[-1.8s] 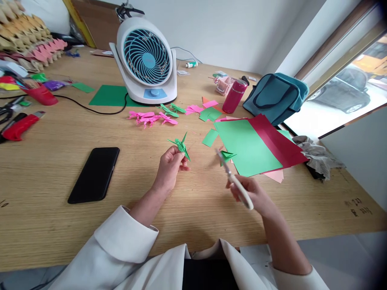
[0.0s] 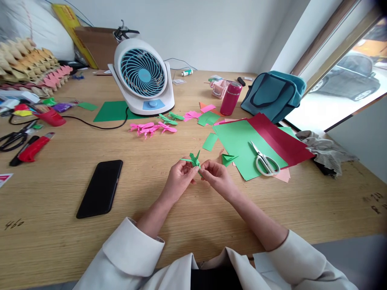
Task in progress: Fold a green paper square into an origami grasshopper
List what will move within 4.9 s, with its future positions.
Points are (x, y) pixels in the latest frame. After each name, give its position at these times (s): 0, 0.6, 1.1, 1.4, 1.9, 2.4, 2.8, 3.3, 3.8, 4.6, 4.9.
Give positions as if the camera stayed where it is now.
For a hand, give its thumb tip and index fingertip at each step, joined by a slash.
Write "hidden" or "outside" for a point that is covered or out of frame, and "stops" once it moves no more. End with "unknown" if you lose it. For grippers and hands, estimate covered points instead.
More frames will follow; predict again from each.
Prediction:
green origami grasshopper: (195, 161) (195, 164) (197, 165) (198, 165) (201, 165) (199, 164) (196, 166) stops
right hand: (198, 169)/(203, 174) (199, 170)/(203, 175) (199, 170)/(204, 174) (199, 170)/(204, 174) (201, 168)/(205, 173) (199, 170)/(205, 174) (203, 170)/(204, 172) (205, 174)/(202, 173) stops

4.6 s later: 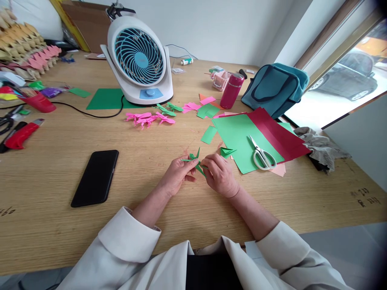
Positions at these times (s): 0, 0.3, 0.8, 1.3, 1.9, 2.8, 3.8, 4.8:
right hand: (204, 167)/(199, 166) (202, 167)/(200, 168) (203, 164)/(202, 166) (204, 163)/(204, 165) (201, 162)/(205, 166) (204, 165)/(203, 168) (201, 161)/(203, 166) (202, 158)/(206, 165)

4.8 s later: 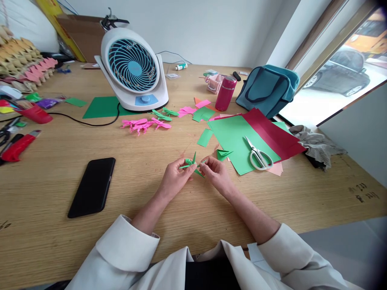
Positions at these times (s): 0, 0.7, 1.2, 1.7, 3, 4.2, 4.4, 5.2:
green origami grasshopper: (192, 164) (194, 165) (194, 165) (194, 164) (203, 163) stops

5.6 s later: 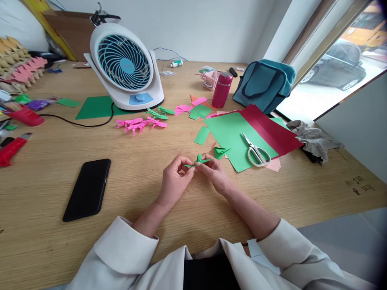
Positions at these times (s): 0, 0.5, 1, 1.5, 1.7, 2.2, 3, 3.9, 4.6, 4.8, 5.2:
green origami grasshopper: (199, 160) (196, 161) (193, 162) (192, 164) (191, 162) (190, 162) (189, 162) (190, 163) (191, 163) stops
left hand: (193, 168)/(190, 168) (192, 167)/(191, 160) (196, 167)/(193, 161) (198, 171)/(193, 166) (196, 167)/(192, 164) (197, 168)/(193, 165) (196, 167)/(191, 167) stops

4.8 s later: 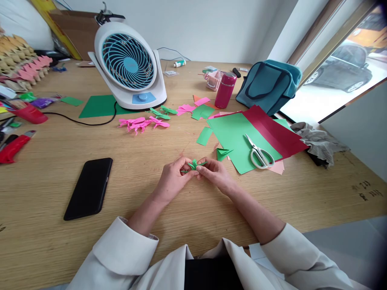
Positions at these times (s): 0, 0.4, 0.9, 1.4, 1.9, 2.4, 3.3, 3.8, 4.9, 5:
left hand: (198, 172)/(194, 167) (198, 168)/(193, 169) (199, 171)/(193, 170) (197, 168)/(192, 168) (197, 169)/(188, 173) (198, 169)/(190, 172) (198, 166)/(189, 171) (198, 170)/(194, 172) (199, 169)/(197, 171) (199, 169)/(197, 170)

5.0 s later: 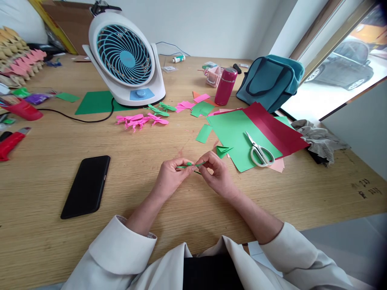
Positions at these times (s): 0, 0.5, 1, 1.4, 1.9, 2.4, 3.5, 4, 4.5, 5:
right hand: (199, 166)/(198, 167) (197, 165)/(198, 168) (198, 168)/(200, 172) stops

